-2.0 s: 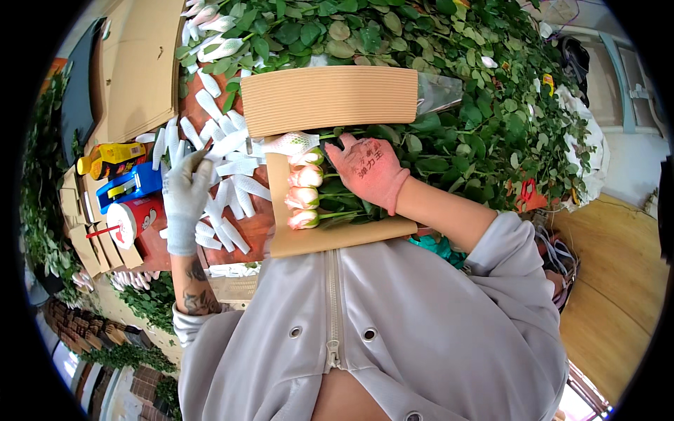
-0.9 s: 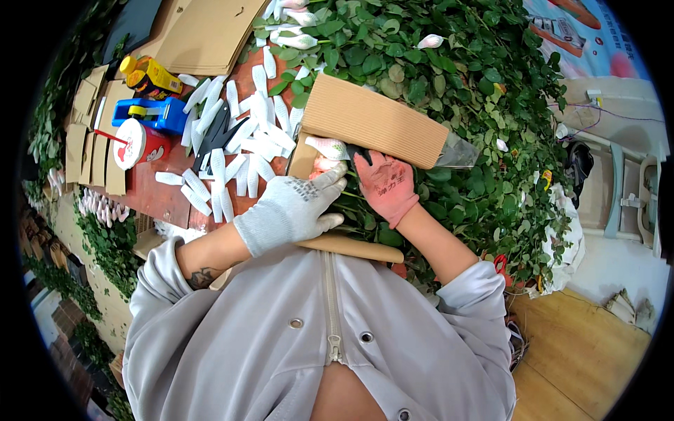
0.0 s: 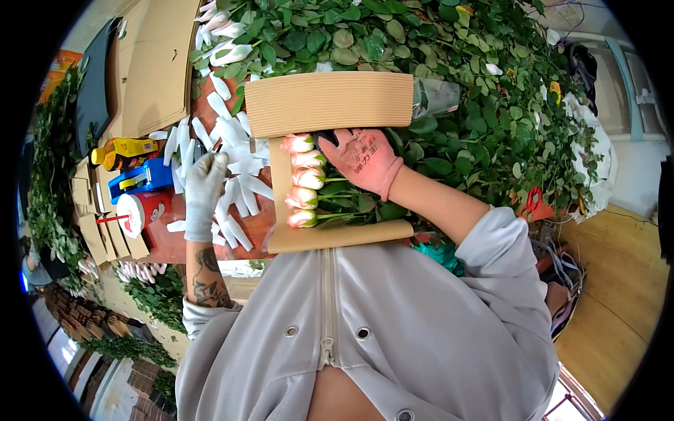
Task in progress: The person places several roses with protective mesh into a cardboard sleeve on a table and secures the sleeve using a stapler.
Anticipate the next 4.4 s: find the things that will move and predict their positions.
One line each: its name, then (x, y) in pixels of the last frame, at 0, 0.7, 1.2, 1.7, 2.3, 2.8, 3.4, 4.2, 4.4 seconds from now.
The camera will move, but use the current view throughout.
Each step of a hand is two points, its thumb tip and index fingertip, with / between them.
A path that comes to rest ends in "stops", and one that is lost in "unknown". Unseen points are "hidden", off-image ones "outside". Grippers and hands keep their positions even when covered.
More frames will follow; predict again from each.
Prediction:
bunch of bare pink roses: (305, 181) (319, 179) (323, 178) (313, 181) (317, 181) (319, 177) (314, 178) (309, 173) (310, 172)
left hand: (224, 155)/(228, 161) (284, 222)/(287, 215) (288, 212)/(297, 209) (301, 260)/(302, 238) (317, 259)/(319, 236) (322, 253)/(317, 218) (325, 253)/(314, 227) (343, 239)/(325, 196) (343, 237)/(325, 195)
right hand: (335, 153)/(331, 140) (347, 226)/(341, 207) (350, 226)/(343, 206) (346, 226)/(347, 211) (348, 211)/(351, 196) (350, 205)/(341, 193) (350, 187)/(340, 173) (342, 173)/(343, 158) (343, 172)/(341, 158)

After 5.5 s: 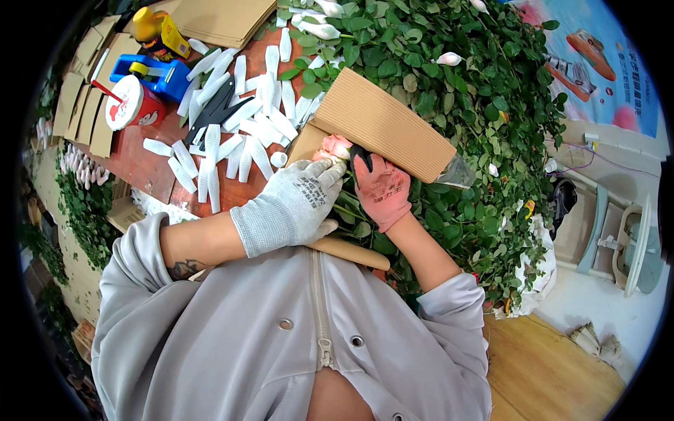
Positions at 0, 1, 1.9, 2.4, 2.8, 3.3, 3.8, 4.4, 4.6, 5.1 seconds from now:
corrugated cardboard sleeve: (363, 168) (363, 168) (363, 168) (352, 168) (336, 215) (343, 188) (354, 163) (363, 169) stops
bunch of bare pink roses: (332, 156) (323, 176) (289, 166) (325, 182) (325, 182) (325, 182) hidden hidden hidden hidden
black stapler: (216, 108) (216, 108) (216, 108) (216, 108) (216, 108) (216, 108) (216, 108) (216, 108) (216, 108) (214, 93)
left hand: (330, 219)/(336, 179) (269, 178)/(284, 165) (211, 177)/(218, 157) (270, 251)/(278, 236) (255, 250)/(256, 251) (262, 233)/(266, 225) (303, 241)/(307, 209) (296, 224)/(298, 200) (238, 120)/(225, 97) (248, 102)/(241, 73)
right hand: (359, 179)/(358, 158) (335, 215)/(337, 192) (343, 224)/(336, 198) (368, 221)/(375, 193) (388, 277)/(412, 237) (398, 231)/(409, 200) (349, 193)/(349, 167) (332, 210)/(344, 171) (334, 214)/(344, 175) (328, 217)/(340, 170)

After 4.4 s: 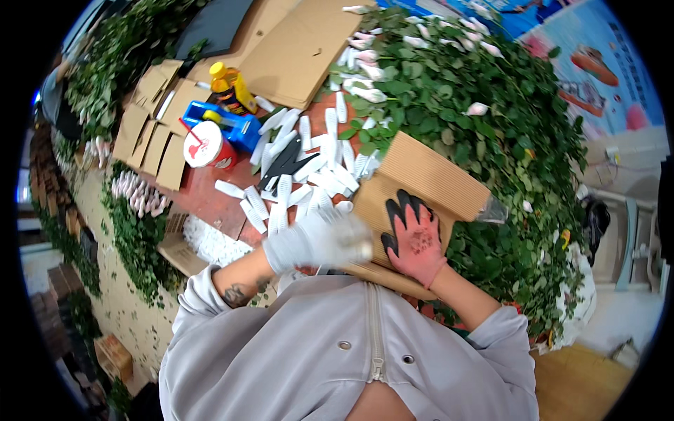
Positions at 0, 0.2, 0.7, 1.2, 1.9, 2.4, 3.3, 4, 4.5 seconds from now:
black stapler: (284, 163) (284, 163) (286, 148) (289, 128) (341, 126) (347, 137) (317, 142) stops
red drink cup with straw: (210, 147) (210, 147) (210, 147) (210, 147) (210, 147) (210, 147) (209, 162) (219, 150) (207, 147)
left hand: (360, 258)/(362, 239) (306, 171)/(293, 151) (312, 156)/(304, 131) (292, 135)/(266, 100) (353, 140)/(347, 102) (348, 127)/(346, 108) (187, 153)/(170, 139) (216, 143)/(197, 150) (188, 167)/(160, 163)
right hand: (388, 250)/(398, 217) (389, 254)/(398, 220) (385, 256)/(394, 215) (392, 263)/(402, 222) (387, 263)/(397, 218) (391, 259)/(406, 220) (395, 256)/(407, 218) (397, 246)/(407, 204) (398, 248)/(409, 207)

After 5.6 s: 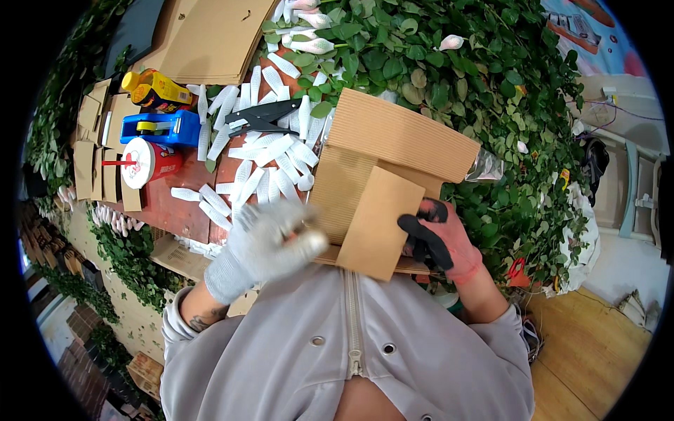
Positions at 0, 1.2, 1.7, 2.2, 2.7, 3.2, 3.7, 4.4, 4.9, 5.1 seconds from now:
small cardboard rectangle: (380, 222) (362, 201) (362, 199) (363, 199) (362, 201) (365, 198) (358, 199) (359, 203) stops
rose with white mesh: (452, 42) (452, 42) (452, 42) (452, 42) (446, 46) hidden outside outside hidden hidden
left hand: (325, 249)/(323, 207) (347, 267)/(339, 239) (348, 249)/(337, 235) (346, 244)/(347, 227) (346, 239)/(345, 226) (348, 236)/(346, 224) (345, 235)/(342, 226) (349, 236)/(347, 227) (347, 223)/(357, 203) (350, 82)/(342, 45)
right hand: (405, 221)/(395, 220) (383, 208)/(396, 197) (385, 40)/(380, 23) outside (480, 47)/(478, 43) (613, 77)/(619, 78) outside outside (440, 23)/(440, 8) (441, 9)/outside

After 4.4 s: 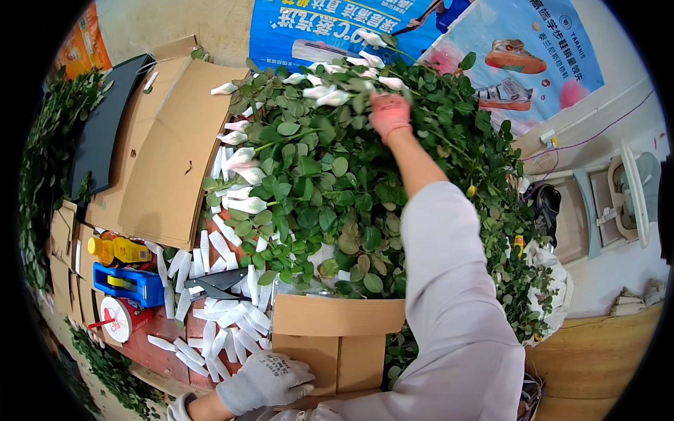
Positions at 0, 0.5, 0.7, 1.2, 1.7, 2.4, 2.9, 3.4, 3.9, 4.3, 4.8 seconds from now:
leafy bunch of meshed roses: hidden (364, 118) (363, 113) (359, 110) (337, 142) (359, 127) (325, 95) (313, 151) (313, 151) hidden hidden
bunch of roses with white mesh: hidden hidden hidden hidden hidden hidden hidden (288, 167) (243, 166) (514, 85) (610, 140)
left hand: (310, 388)/(308, 378) (303, 393)/(310, 374) (287, 278)/(276, 234) (272, 216)/(282, 177) (233, 162)/(235, 139) (266, 197)/(271, 156) (256, 192)/(253, 143) (254, 202)/(254, 191) (254, 244)/(256, 235) (277, 190)/(286, 170) (337, 214)/(335, 193)
right hand: (376, 104)/(378, 108) (376, 155)/(374, 138) (376, 135)/(379, 109) (392, 118)/(392, 114) (397, 154)/(397, 147) (431, 136)/(431, 131) (415, 121)/(414, 115) (364, 262)/(358, 229) (290, 181)/(293, 176) (528, 74)/(519, 64) (607, 159)/(601, 141)

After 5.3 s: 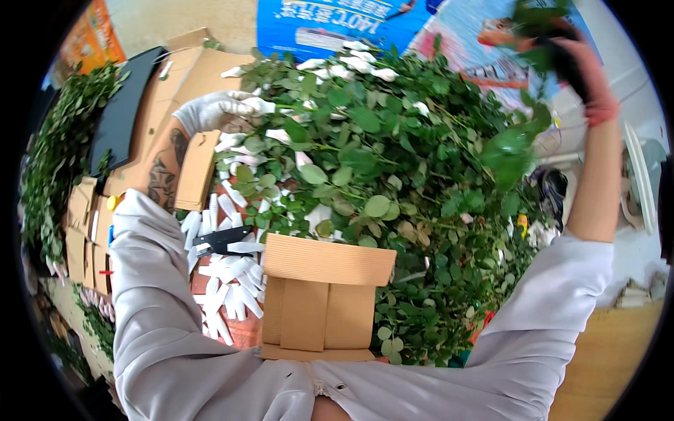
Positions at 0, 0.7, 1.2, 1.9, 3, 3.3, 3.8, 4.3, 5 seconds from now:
bunch of roses with white mesh: (535, 26) (444, 27) hidden (308, 99) (315, 129) (344, 99) (651, 165) (480, 44) (399, 75)
rose with white mesh: hidden (275, 140) (291, 138) (271, 119) (283, 141) (299, 121) hidden hidden hidden
rose with white mesh: hidden hidden hidden hidden hidden hidden (332, 129) (313, 199) (260, 200)
left hand: (248, 111)/(259, 108) (295, 86)/(310, 73) (293, 145)/(304, 124) (279, 99)/(296, 101) (298, 141)/(307, 147) (289, 93)/(319, 122) (333, 146)/(345, 124) (317, 215)/(336, 190) (302, 130)/(304, 122)
right hand: (545, 45)/(532, 24) (462, 50)/(464, 35) (653, 154)/(651, 140) (377, 123)/(375, 92) (384, 170)/(382, 136) (397, 154)/(394, 122) (653, 173)/(657, 162) (517, 85)/(516, 61) (449, 109)/(444, 90)

